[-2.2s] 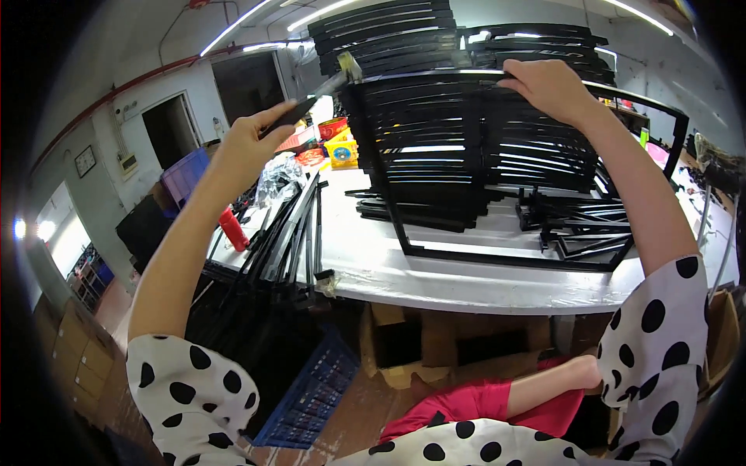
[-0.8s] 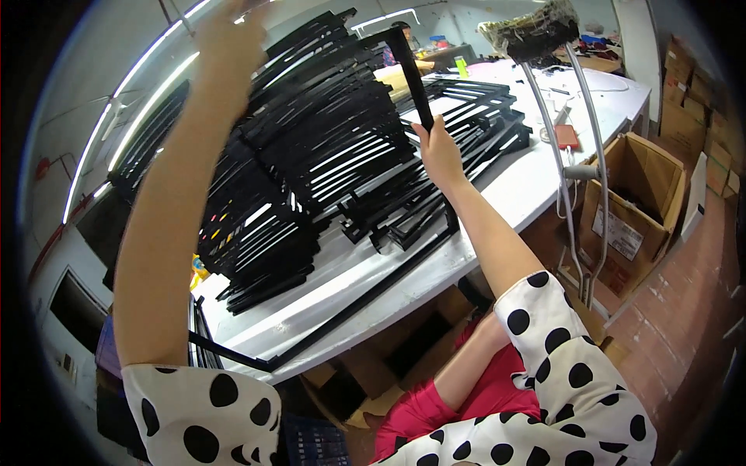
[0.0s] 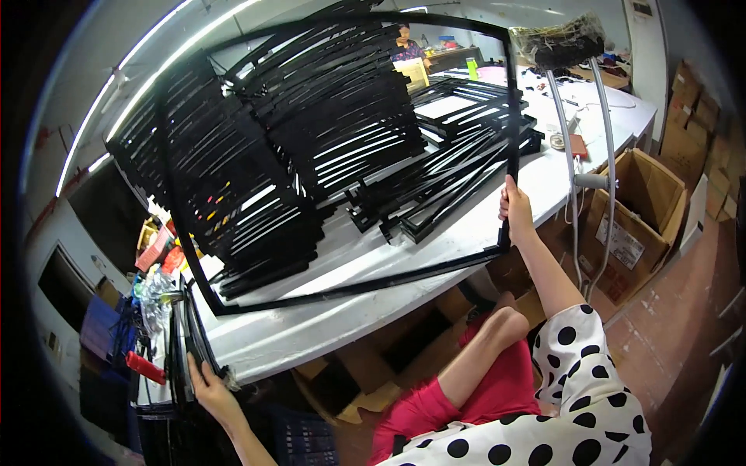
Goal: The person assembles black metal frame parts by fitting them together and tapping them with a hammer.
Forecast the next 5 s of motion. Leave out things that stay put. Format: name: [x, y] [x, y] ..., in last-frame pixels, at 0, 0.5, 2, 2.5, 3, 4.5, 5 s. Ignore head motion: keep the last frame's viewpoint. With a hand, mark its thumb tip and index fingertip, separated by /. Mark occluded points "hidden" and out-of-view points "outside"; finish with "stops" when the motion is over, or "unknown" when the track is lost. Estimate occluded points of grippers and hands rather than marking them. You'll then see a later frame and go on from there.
small hammer with black handle: [190, 338] [253, 327] stops
black rectangular metal frame: [344, 157] [342, 75] [459, 97] stops
left hand: [201, 365]/[186, 354] [330, 317]/[318, 299] [405, 305]/[392, 278] [396, 308]/[387, 283] [390, 300]/[383, 279] [429, 404]/[414, 388] [355, 402]/[353, 394]
right hand: [510, 178]/[506, 199] [509, 156]/[502, 174] [472, 101]/[493, 113] [443, 155]/[449, 142] [423, 263]/[419, 247] [432, 241]/[430, 215] [449, 240]/[445, 219]

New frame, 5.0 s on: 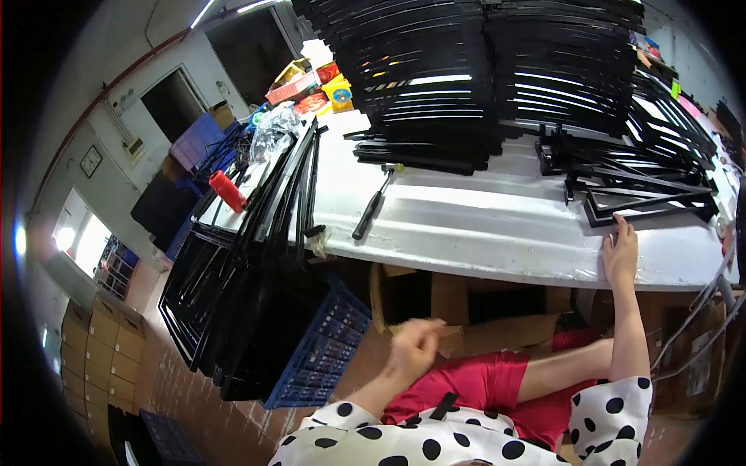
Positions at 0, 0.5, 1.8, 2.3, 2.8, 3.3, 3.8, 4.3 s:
long black bar with corner ends: hidden hidden [266, 204] [268, 189] [225, 141] [243, 164] [297, 196] [321, 211]
straight black metal bar: hidden hidden hidden [420, 163] [408, 163] [509, 199] [478, 251] [444, 325]
straight black metal bar: hidden hidden hidden [422, 157] [412, 157] [516, 186] [516, 205] [516, 205]
left hand: [433, 332]/[438, 324] [276, 218]/[267, 213] [264, 217]/[253, 219] [267, 216]/[264, 223] [249, 220]/[251, 219] [279, 279]/[292, 271] [325, 249]/[322, 227] [331, 245]/[343, 252]
right hand: [610, 237]/[618, 215] [612, 231]/[618, 209] [618, 238]/[625, 213] [460, 190]/[460, 177] [448, 173]/[457, 160] [554, 209]/[560, 206] [561, 319]/[557, 292] [534, 358]/[525, 333]

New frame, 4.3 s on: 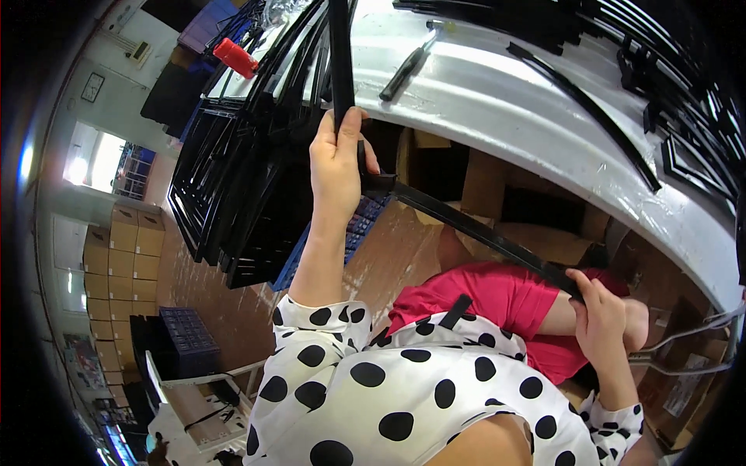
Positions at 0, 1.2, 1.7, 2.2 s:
long black bar with corner ends: [342, 64] [372, 86] [359, 46] [248, 51]
straight black metal bar: [490, 236] [490, 273] [497, 265] [489, 209]
left hand: [352, 109]/[369, 119] [378, 140]/[385, 157] [359, 140]/[369, 148] [295, 178]/[309, 181]
right hand: [572, 304]/[574, 272] [608, 319]/[612, 288] [592, 307]/[592, 276] [691, 191]/[696, 176]

